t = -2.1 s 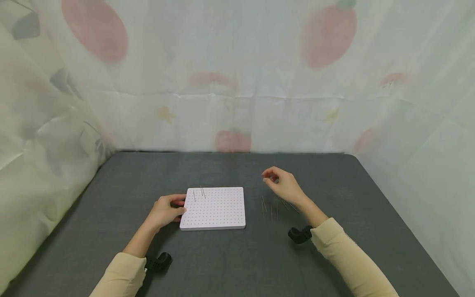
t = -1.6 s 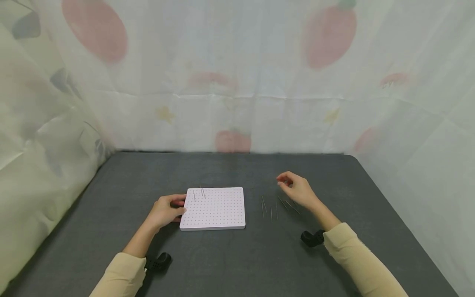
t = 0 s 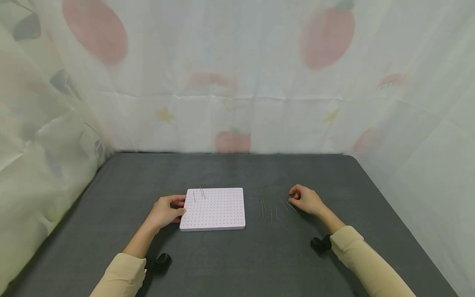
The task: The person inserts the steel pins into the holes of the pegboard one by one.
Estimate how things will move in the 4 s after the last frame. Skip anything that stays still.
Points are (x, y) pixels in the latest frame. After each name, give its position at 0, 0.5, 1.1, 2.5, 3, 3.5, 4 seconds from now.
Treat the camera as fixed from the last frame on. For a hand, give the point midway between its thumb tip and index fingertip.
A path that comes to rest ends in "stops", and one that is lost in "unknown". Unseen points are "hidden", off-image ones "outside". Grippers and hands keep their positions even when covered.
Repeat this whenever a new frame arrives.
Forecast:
thin steel pin: hidden (290, 199) (289, 197) (288, 196) (286, 191) (276, 188) hidden
right hand: (285, 198) (286, 198) (287, 198) (288, 198) (284, 189) (272, 185) unknown

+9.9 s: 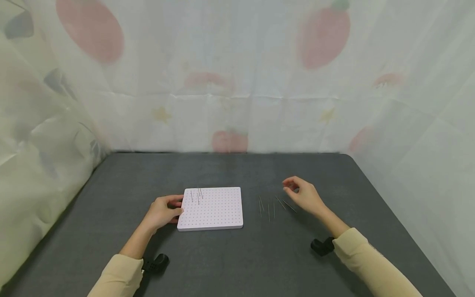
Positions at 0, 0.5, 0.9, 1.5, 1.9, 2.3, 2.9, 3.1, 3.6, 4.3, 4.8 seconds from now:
thin steel pin: (289, 205) (289, 205) (289, 205) (287, 204) (286, 203) (286, 203) (285, 203) (286, 204) (286, 199) (271, 190) (260, 186)
right hand: (279, 187) (282, 198) (283, 204) (283, 205) (284, 206) (283, 206) (283, 206) (284, 206) (284, 201) (268, 194) (256, 189)

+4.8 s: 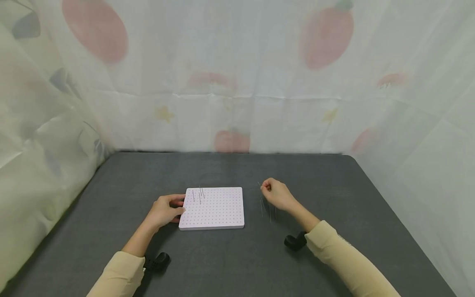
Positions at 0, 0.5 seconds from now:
thin steel pin: (261, 186) (250, 186)
right hand: (257, 190) (246, 187)

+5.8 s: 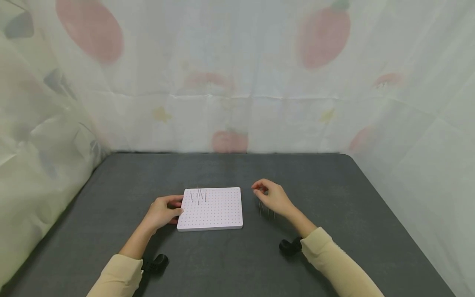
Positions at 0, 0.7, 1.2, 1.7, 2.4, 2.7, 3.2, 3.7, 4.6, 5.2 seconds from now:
thin steel pin: hidden (281, 205) (281, 205) (279, 202) (278, 199) (277, 199) (277, 199) (277, 200) (276, 198) (267, 195)

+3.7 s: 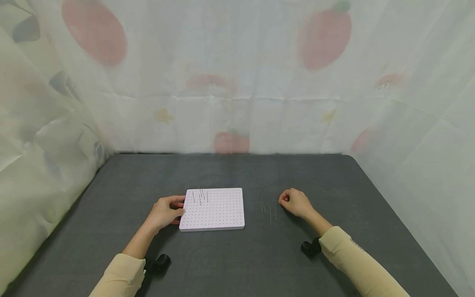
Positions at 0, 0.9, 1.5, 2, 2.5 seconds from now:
thin steel pin: (279, 200) (278, 199) (269, 196) (257, 191) (243, 188)
right hand: (276, 203) (274, 199) (265, 194) (252, 187) (239, 184)

